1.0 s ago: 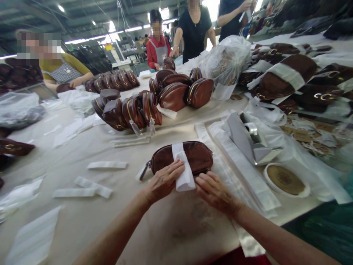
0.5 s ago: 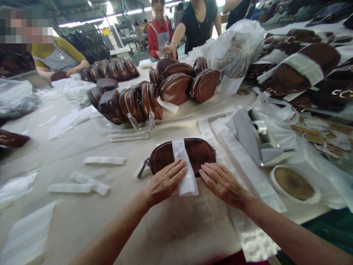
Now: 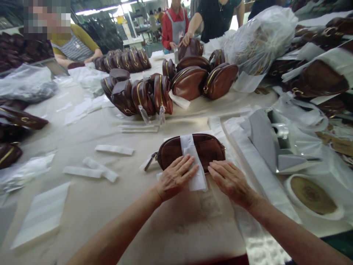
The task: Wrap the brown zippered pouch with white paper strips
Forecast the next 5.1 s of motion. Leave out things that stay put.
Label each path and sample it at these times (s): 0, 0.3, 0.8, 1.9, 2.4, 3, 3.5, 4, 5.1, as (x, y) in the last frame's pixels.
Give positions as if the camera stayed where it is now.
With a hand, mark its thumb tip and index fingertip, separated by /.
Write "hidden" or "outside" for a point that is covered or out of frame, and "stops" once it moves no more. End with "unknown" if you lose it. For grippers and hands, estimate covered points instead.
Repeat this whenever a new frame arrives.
white paper strip: (192, 161) (190, 159) (191, 159) (193, 160) (192, 159) (194, 161) (196, 165) (194, 166) (191, 152)
left hand: (189, 175)/(198, 167) (188, 175)/(197, 167) (188, 174)/(194, 167) (189, 175)/(196, 170) (199, 178)/(199, 170) (199, 178)/(199, 170) (199, 177)/(199, 170) (195, 174)/(198, 168) (194, 172)/(201, 166)
right hand: (214, 173)/(207, 170) (206, 180)/(195, 175) (207, 179)/(197, 175) (206, 182)/(198, 180) (210, 183)/(201, 179) (223, 198)/(207, 191) (217, 197)/(205, 192) (196, 210)/(188, 209) (199, 172)/(200, 178)

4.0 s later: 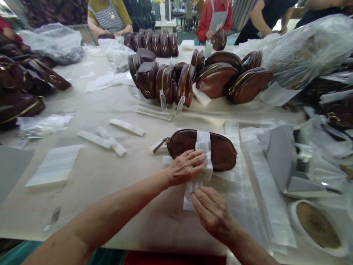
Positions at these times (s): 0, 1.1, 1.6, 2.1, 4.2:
brown zippered pouch: (202, 150) (201, 146) (198, 144) (199, 148) (201, 148)
white paper strip: (203, 161) (205, 147) (204, 147) (203, 151) (208, 152)
right hand: (197, 201)/(188, 199) (213, 167)/(209, 174) (209, 150)/(206, 157) (208, 151)/(204, 158) (342, 165)/(328, 167)

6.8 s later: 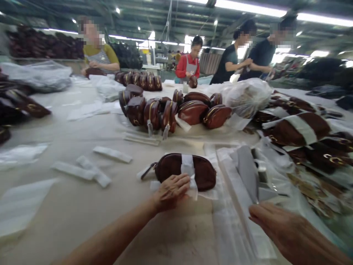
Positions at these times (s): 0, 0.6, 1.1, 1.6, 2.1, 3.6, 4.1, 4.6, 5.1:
left hand: (188, 194)/(189, 186) (185, 193)/(189, 187) (185, 191)/(189, 186) (182, 189)/(190, 185) (183, 190)/(188, 185) (176, 188)/(185, 182) unknown

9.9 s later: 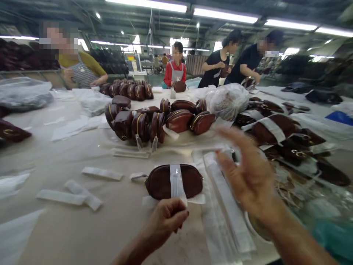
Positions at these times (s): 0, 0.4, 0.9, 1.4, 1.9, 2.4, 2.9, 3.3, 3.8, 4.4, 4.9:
brown hang tag with string: hidden (190, 254) (165, 241) (152, 217) (156, 202) (156, 192) (158, 189) (159, 188) (161, 188) (160, 187) (154, 191)
left hand: (191, 213)/(185, 220) (173, 228)/(174, 236) (156, 234)/(159, 236) (144, 204)/(146, 207) (145, 181)/(151, 178) (145, 183)/(148, 179) (146, 184)/(147, 176) (146, 184)/(148, 176) (145, 187)/(147, 182) (145, 185)/(144, 182) (126, 184)/(128, 179)
right hand: (214, 168)/(210, 143) (171, 226)/(164, 226) (162, 240)/(156, 224) (144, 212)/(144, 217) (144, 181)/(148, 181) (141, 171)/(148, 172) (145, 169)/(151, 171) (145, 171)/(151, 174) (147, 173)/(153, 178) (145, 175)/(152, 181) (143, 180)/(145, 182)

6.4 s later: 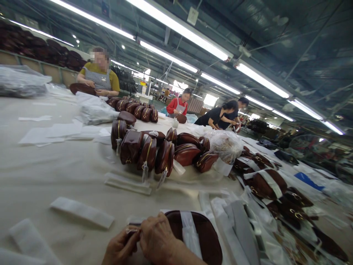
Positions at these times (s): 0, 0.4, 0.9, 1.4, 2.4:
brown zippered pouch: (188, 239) (188, 239) (188, 238) (189, 238) (184, 246)
right hand: (141, 241)/(140, 235) (141, 240)/(140, 235) (141, 241)/(140, 235) (142, 238)/(141, 237) (145, 229)/(144, 236)

